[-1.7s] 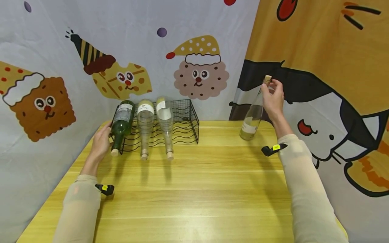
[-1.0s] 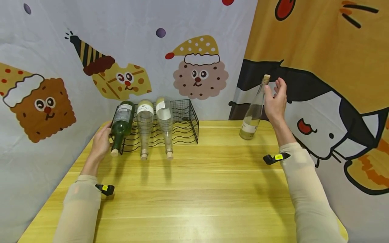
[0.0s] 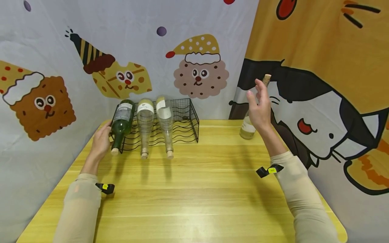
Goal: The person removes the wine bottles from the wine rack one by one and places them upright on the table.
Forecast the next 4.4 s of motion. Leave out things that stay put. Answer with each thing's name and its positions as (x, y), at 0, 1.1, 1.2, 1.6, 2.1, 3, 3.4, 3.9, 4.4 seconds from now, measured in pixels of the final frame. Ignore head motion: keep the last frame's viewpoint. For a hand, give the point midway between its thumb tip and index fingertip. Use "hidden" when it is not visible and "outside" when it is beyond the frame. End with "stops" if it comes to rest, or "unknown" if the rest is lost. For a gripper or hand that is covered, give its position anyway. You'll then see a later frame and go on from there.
right hand: (254, 85) (230, 100) (227, 102) (219, 107) (212, 112) (201, 114) (199, 114) stops

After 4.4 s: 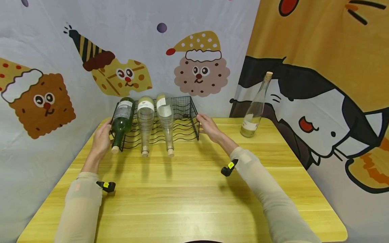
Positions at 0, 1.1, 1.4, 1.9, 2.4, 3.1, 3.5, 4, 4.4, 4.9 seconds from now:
left hand: (108, 121) (109, 120) (108, 118) (108, 111) (116, 107) (135, 108) (146, 112) (160, 122) (167, 131) (171, 138)

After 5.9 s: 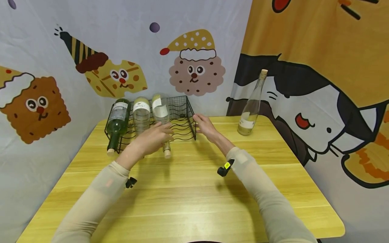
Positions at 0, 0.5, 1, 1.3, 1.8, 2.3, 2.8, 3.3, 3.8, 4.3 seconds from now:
clear glass wine bottle with cork: (162, 119) (162, 119) (164, 119) (164, 119) (165, 118) (163, 114) (160, 111) (160, 110) (161, 111) (162, 114)
left hand: (169, 143) (171, 145) (174, 143) (174, 141) (172, 134) (169, 126) (160, 120) (159, 115) (161, 111) (161, 112)

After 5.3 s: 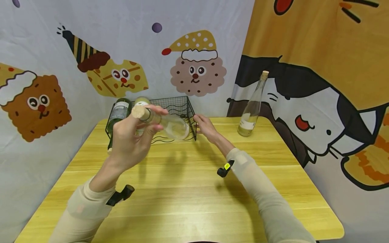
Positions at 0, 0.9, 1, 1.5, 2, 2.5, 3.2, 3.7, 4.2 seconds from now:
clear glass wine bottle with cork: (169, 124) (174, 136) (175, 138) (175, 140) (174, 142) (176, 144) stops
left hand: (163, 116) (171, 120) (171, 120) (176, 120) (177, 120) (178, 121) (180, 120) (181, 117) (182, 116)

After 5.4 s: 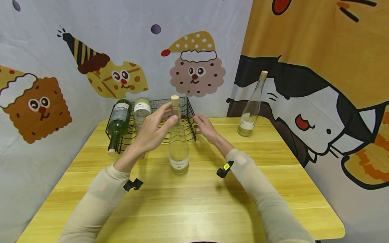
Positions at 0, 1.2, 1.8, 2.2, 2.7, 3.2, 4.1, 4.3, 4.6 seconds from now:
left hand: (177, 109) (163, 105) (143, 100) (132, 98) (120, 100) (110, 102) (101, 112) (102, 114) (104, 118)

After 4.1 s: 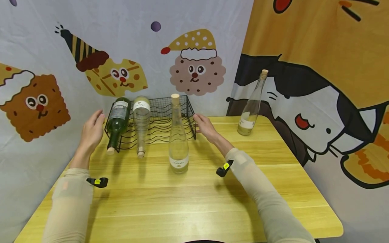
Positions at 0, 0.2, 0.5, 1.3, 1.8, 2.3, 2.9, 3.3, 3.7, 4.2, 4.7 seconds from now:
left hand: (99, 111) (101, 113) (103, 116) (105, 120) stops
right hand: (195, 114) (195, 114) (195, 114) (195, 114) (197, 112) (201, 107) (201, 106) (198, 108) (193, 110) (183, 111) (173, 113)

